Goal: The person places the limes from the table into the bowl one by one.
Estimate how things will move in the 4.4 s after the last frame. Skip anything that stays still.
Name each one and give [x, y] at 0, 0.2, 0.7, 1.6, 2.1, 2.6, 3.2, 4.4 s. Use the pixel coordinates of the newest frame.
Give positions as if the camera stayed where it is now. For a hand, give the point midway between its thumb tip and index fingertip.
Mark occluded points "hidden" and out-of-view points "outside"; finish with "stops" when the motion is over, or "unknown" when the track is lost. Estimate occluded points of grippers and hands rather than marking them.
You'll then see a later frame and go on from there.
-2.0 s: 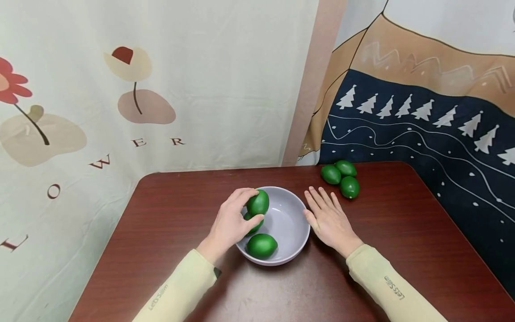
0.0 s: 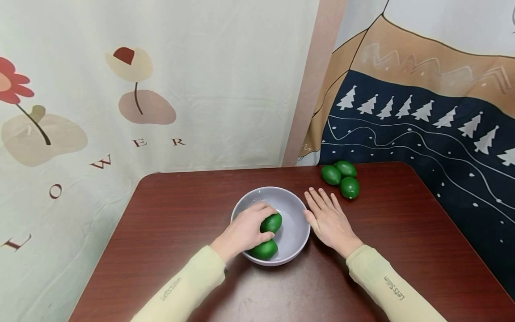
left hand: [269, 225] [269, 225] [270, 224] [267, 221] [256, 218] [243, 216] [230, 211] [226, 214]

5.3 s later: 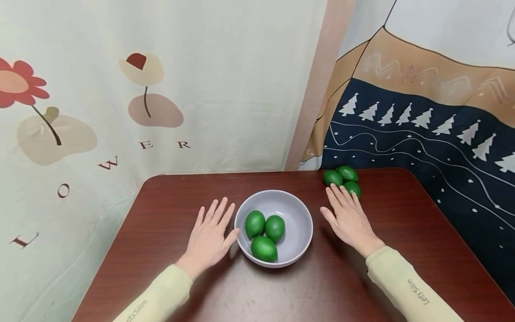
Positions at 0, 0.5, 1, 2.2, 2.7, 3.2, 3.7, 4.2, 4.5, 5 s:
right hand: [319, 199] [340, 193] [350, 192] [348, 189] [347, 188] [345, 189] [344, 192] [343, 195] stops

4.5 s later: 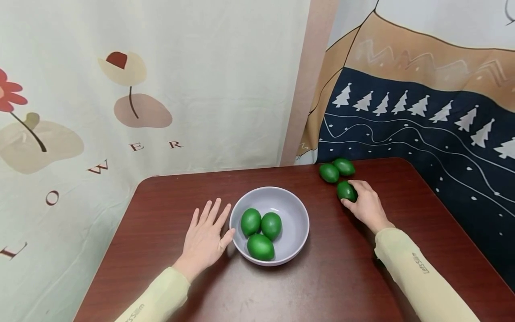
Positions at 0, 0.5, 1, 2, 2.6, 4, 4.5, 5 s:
green lime: [347, 192] [346, 193] [343, 193] [331, 196] [324, 200] [307, 209] [303, 213] [298, 220]
right hand: [340, 190] [339, 192] [336, 192] [323, 197] [317, 201] [301, 210] [295, 215] [290, 221]

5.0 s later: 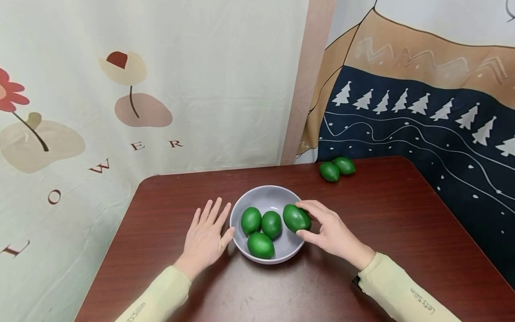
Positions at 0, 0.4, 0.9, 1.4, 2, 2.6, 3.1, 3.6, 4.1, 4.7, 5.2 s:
green lime: [297, 218] [293, 222] [289, 227] [288, 231] [286, 234] [285, 239] stops
right hand: [289, 220] [285, 223] [282, 226] [280, 230] [278, 234] [277, 237] [276, 238] [275, 238] [275, 233] [286, 216] [298, 202]

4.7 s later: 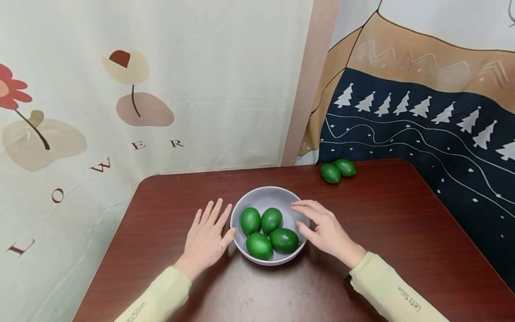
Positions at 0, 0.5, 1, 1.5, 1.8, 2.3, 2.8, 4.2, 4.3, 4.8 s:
right hand: [287, 217] [300, 203] [310, 196] [316, 193] [321, 191] [324, 188] [329, 184] [326, 174] stops

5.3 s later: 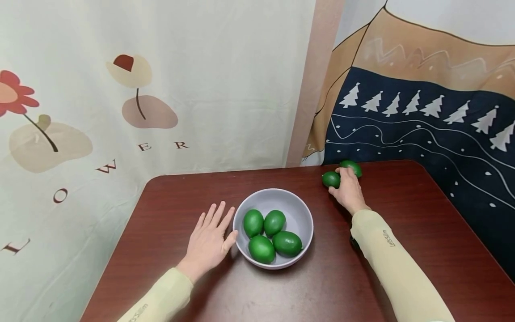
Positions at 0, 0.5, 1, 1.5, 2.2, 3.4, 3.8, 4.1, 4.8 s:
green lime: [332, 180] [332, 183] [335, 185] [334, 184] [331, 184] [324, 193] [320, 197] [316, 200] [310, 203]
right hand: [327, 179] [327, 183] [330, 184] [329, 182] [325, 182] [320, 192] [315, 196] [311, 199] [304, 201]

